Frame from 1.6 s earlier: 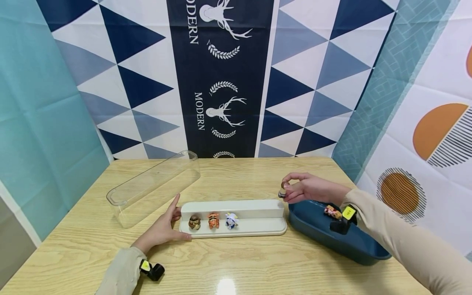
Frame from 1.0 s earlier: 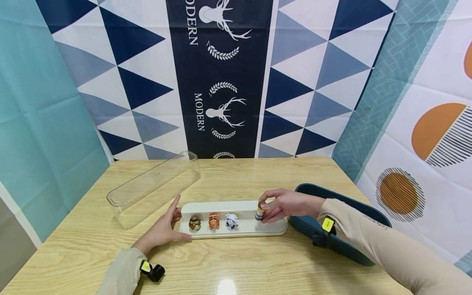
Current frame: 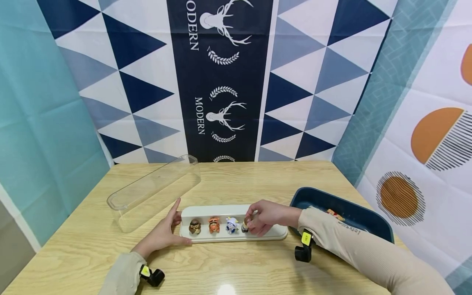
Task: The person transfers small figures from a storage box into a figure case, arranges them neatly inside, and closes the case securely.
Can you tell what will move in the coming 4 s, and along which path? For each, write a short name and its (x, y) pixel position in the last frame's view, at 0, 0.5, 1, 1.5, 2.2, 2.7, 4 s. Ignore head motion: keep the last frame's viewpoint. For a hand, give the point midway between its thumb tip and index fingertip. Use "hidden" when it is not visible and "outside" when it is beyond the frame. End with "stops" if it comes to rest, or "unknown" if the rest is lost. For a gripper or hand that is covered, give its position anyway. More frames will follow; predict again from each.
right hand: (255, 224) (253, 224) (251, 221) (253, 218) (282, 197) (313, 202) (335, 217)

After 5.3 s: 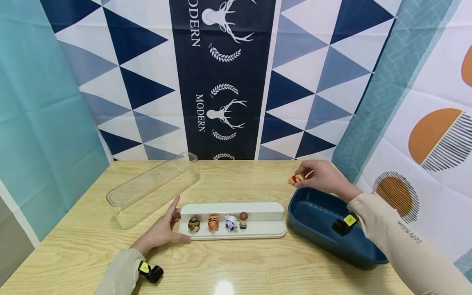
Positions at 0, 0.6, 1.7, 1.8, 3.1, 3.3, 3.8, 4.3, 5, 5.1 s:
blond figure in red outfit: (296, 179) (284, 176) (269, 211) (268, 213) (262, 222) (262, 221) (259, 220) (259, 220) (254, 219) (254, 219)
right hand: (304, 181) (295, 178) (276, 207) (275, 209) (269, 221) (270, 221) (270, 222) (270, 222) (278, 222) (281, 221)

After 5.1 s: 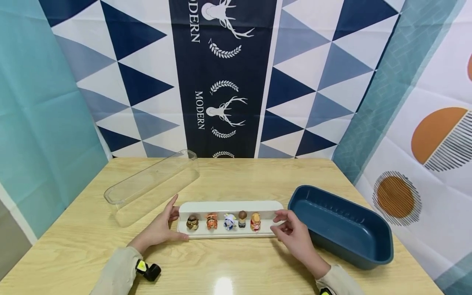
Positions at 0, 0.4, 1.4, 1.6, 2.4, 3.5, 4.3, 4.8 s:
left hand: (189, 214) (189, 214) (182, 214) (182, 214) (181, 213) (124, 189) (134, 199) (135, 195)

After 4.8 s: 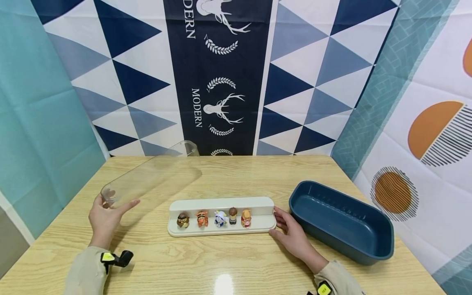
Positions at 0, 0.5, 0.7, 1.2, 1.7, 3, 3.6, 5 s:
clear plastic case cover: (152, 180) (168, 175) (176, 175) (210, 184) (221, 193) (221, 202) (222, 206) (222, 208)
left hand: (132, 195) (142, 187) (149, 188) (173, 188) (186, 189) (189, 196) (190, 202) (190, 206)

